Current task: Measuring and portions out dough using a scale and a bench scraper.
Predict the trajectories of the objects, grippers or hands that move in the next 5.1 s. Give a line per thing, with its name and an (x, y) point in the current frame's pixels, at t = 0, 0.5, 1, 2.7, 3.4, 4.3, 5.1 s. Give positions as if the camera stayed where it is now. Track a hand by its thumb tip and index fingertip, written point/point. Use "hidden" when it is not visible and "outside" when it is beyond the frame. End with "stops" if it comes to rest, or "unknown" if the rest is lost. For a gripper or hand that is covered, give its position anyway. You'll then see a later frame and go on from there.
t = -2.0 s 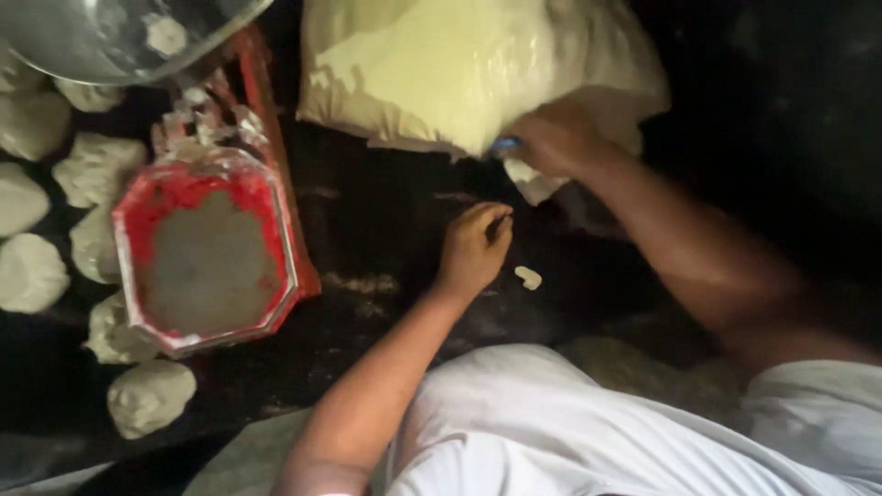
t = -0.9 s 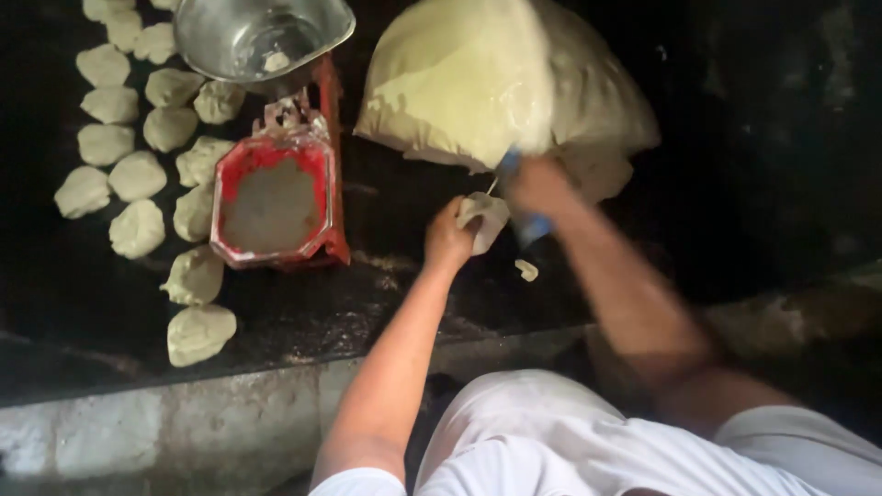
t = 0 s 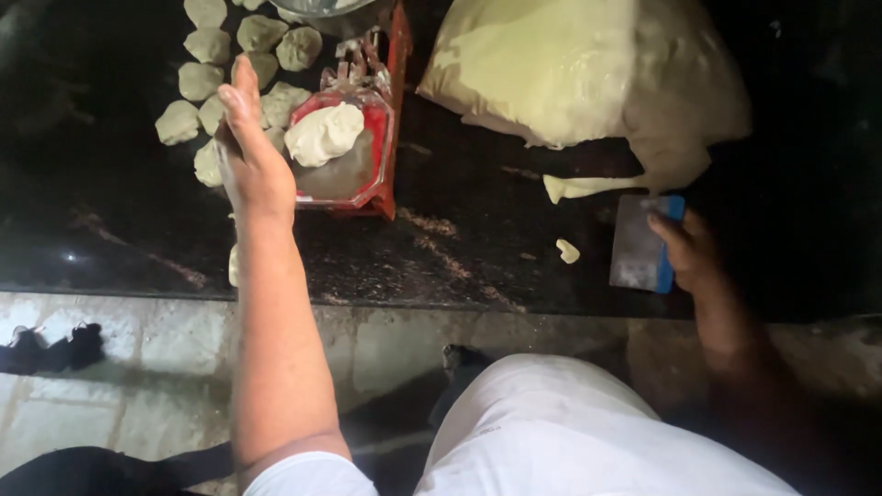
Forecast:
bench scraper with blue handle: (645, 244) (649, 246) (657, 242) (629, 211) (705, 180) (634, 155) (683, 253)
dough portion: (325, 134) (337, 133) (335, 133) (129, 140) hidden hidden hidden
dough portion: hidden hidden hidden hidden hidden (594, 198) (336, 153)
left hand: (226, 96)/(243, 56) (345, 109)/(299, 40) (353, 137)/(317, 72) (99, 135)/(71, 112) (553, 238)/(545, 211) (588, 204)/(565, 178) (424, 173)/(417, 136)
right hand: (656, 218)/(648, 210) (661, 220)/(652, 214) (668, 215)/(660, 211) (639, 185)/(644, 171) (705, 173)/(724, 173) (627, 150)/(634, 152) (691, 254)/(692, 231)

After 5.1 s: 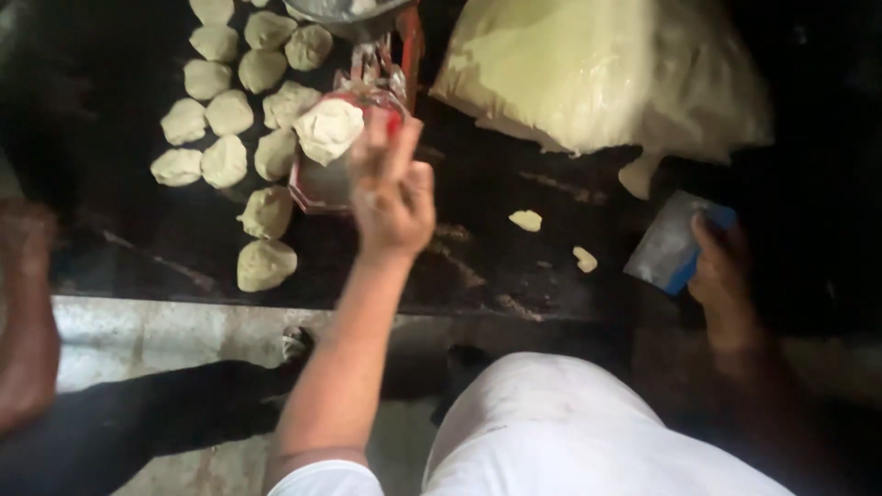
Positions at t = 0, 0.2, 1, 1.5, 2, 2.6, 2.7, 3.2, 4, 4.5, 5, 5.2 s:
bench scraper with blue handle: (678, 242) (669, 243) (662, 234) (669, 237) (660, 242) (611, 182) (601, 182) (645, 238) (524, 231) (522, 207) (667, 250) (661, 244)
dough portion: (329, 130) (297, 123) stops
small pointed dough scrap: hidden hidden hidden hidden hidden (586, 190) (574, 190) (301, 89) (471, 238) (363, 146) (276, 78) (301, 79)
left hand: (419, 156)/(412, 119) (513, 216)/(515, 185) (361, 165)/(359, 135) (578, 261)/(588, 251) (345, 137)/(341, 134) (566, 222)/(568, 210) (563, 223)/(564, 207) (308, 109)/(317, 116) (477, 249)/(465, 221) (352, 151)/(350, 147) (259, 89)/(262, 67) (303, 94)/(295, 74)
right hand: (686, 244)/(687, 220) (683, 223)/(675, 226) (678, 222)/(674, 201) (689, 215)/(683, 207) (679, 238)/(673, 227) (589, 162)/(606, 148) (579, 165)/(600, 158) (655, 202)/(654, 203) (501, 207)/(520, 197) (513, 175)/(515, 170) (686, 222)/(679, 212) (687, 240)/(673, 218)

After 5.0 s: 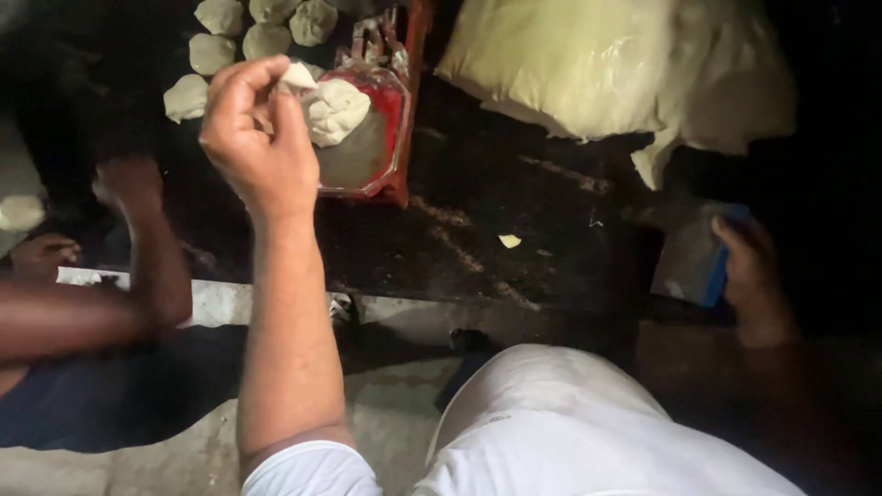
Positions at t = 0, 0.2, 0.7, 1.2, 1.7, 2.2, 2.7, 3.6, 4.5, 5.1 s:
bench scraper with blue handle: (699, 254) (692, 247) (695, 244) (715, 236) (745, 217) (761, 212) (698, 205) hidden (496, 65) (587, 85)
dough portion: (335, 112) (335, 112) (326, 75) (535, 174) (571, 184) hidden hidden hidden hidden hidden
long dough strip: hidden hidden hidden hidden hidden hidden hidden (521, 120) (530, 150) (514, 195)
small pointed dough scrap: (298, 76) (323, 76) hidden hidden hidden hidden hidden hidden hidden hidden
left hand: (281, 87)/(284, 65) (325, 90)/(317, 70) (316, 65)/(311, 50) (557, 188)/(534, 179) (571, 199)/(578, 168) (162, 96)/(164, 86) (209, 180)/(209, 173) (493, 89)/(440, 73) (495, 176)/(467, 159) (463, 269)/(439, 257)
right hand: (720, 224)/(713, 213) (721, 243)/(707, 220) (729, 245)/(714, 218) (739, 232)/(725, 207) (767, 226)/(763, 191) (778, 231)/(776, 194) (723, 169)/(697, 169) (484, 81)/(489, 73) (491, 75)/(492, 65) (594, 86)/(594, 73)

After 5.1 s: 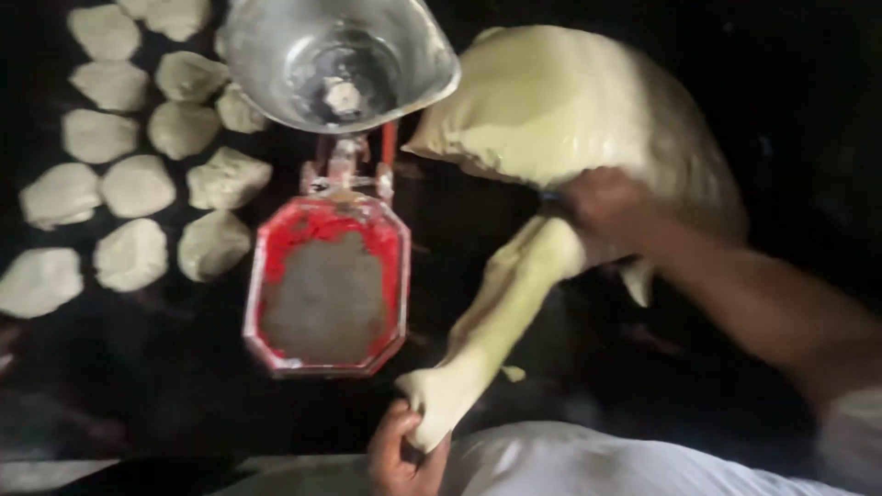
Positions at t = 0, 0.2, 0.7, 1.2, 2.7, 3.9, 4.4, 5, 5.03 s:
bench scraper with blue handle: (554, 200) (537, 173) (604, 184) (576, 423) (624, 359) (632, 353) (676, 376) (651, 380) (649, 381)
dough portion: hidden hidden hidden hidden (329, 275) (585, 419) (366, 287) stops
long dough strip: (496, 324) (499, 301) (488, 316) (514, 291) (559, 328) stops
left hand: (452, 427)/(423, 417) (453, 429)/(423, 408) (403, 446)/(376, 452) (425, 429)/(375, 400) (333, 308)/(295, 259) (589, 440)/(590, 399) (576, 382)/(594, 337) (585, 406)/(588, 386) (585, 405)/(588, 390)
right hand: (562, 202)/(560, 188) (549, 195)/(556, 183) (606, 192)/(619, 189) (556, 417)/(583, 406) (633, 338)/(626, 335) (634, 331)/(635, 329) (683, 350)/(673, 342) (651, 354)/(649, 349) (649, 357)/(645, 351)

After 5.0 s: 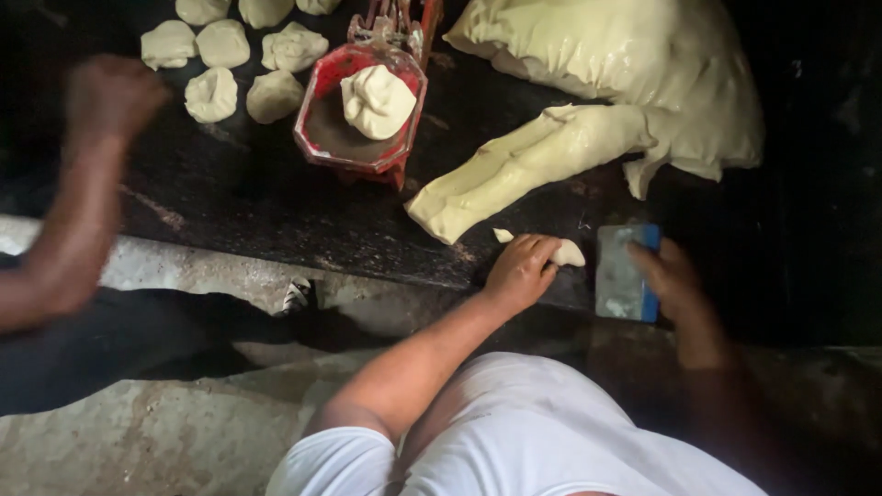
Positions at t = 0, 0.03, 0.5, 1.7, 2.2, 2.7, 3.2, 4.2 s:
bench scraper with blue handle: (627, 273) (624, 272) (604, 240) (673, 258) (497, 186) (534, 232) (632, 287) (638, 288)
dough portion: hidden hidden hidden hidden (445, 214) (408, 290) (348, 90) (348, 90)
small oblong dough scrap: (566, 254) (568, 254) (541, 253) hidden hidden hidden hidden hidden
left hand: (554, 268)/(560, 247) (554, 267)/(558, 252) (538, 251)/(540, 247) (161, 85)/(183, 93) (460, 242)/(421, 206) (407, 264)/(403, 238) (475, 205)/(480, 172) (488, 259)/(492, 249)
right hand: (631, 246)/(632, 248) (627, 246)/(627, 247) (604, 212)/(607, 205) (684, 240)/(682, 240) (486, 172)/(507, 175) (526, 202)/(521, 196) (647, 264)/(639, 259) (660, 262)/(653, 259)

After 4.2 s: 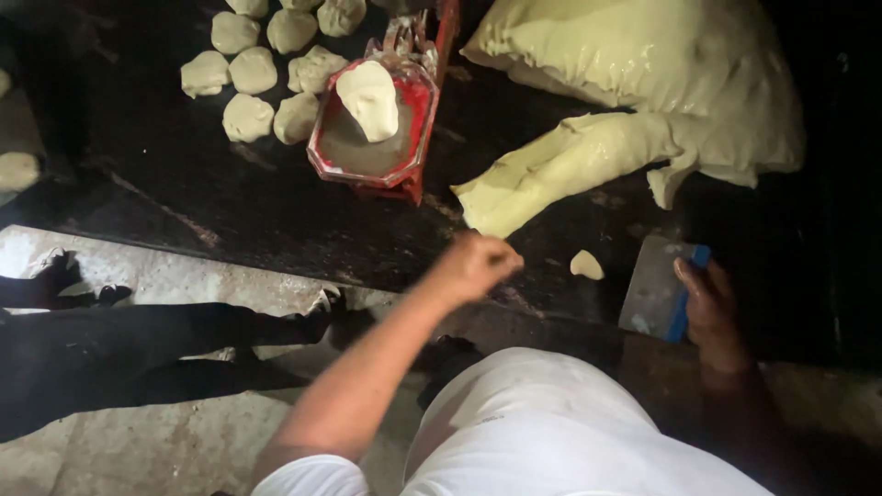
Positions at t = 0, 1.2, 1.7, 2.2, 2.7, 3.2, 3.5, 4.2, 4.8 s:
bench scraper with blue handle: (663, 289) (723, 300) (569, 180) (532, 189) (679, 266) (679, 273) (693, 272) (636, 239) (684, 277)
dough portion: (368, 99) outside outside outside outside outside outside hidden hidden
dough portion: hidden hidden (473, 167) (495, 229) (363, 77) (387, 119) (403, 109) (394, 125) (394, 125)
small triangular dough scrap: (587, 265) (587, 265) (587, 265) (587, 265) (587, 265) (587, 265) (587, 265) (573, 255) (242, 25)
left hand: (504, 257)/(508, 247) outside (512, 228)/(496, 182) (496, 241)/(494, 221) (376, 128)/(367, 95) (387, 92)/(366, 58) (433, 134)/(407, 89) (572, 267)/(572, 255) (311, 79)/(283, 58)
right hand: (687, 263)/(679, 260) (759, 263)/(756, 254) (562, 161)/(578, 148) (538, 160)/(546, 158) (698, 252)/(694, 242) (701, 254)/(694, 261) (710, 252)/(707, 254) (643, 215)/(649, 209) (705, 253)/(701, 243)

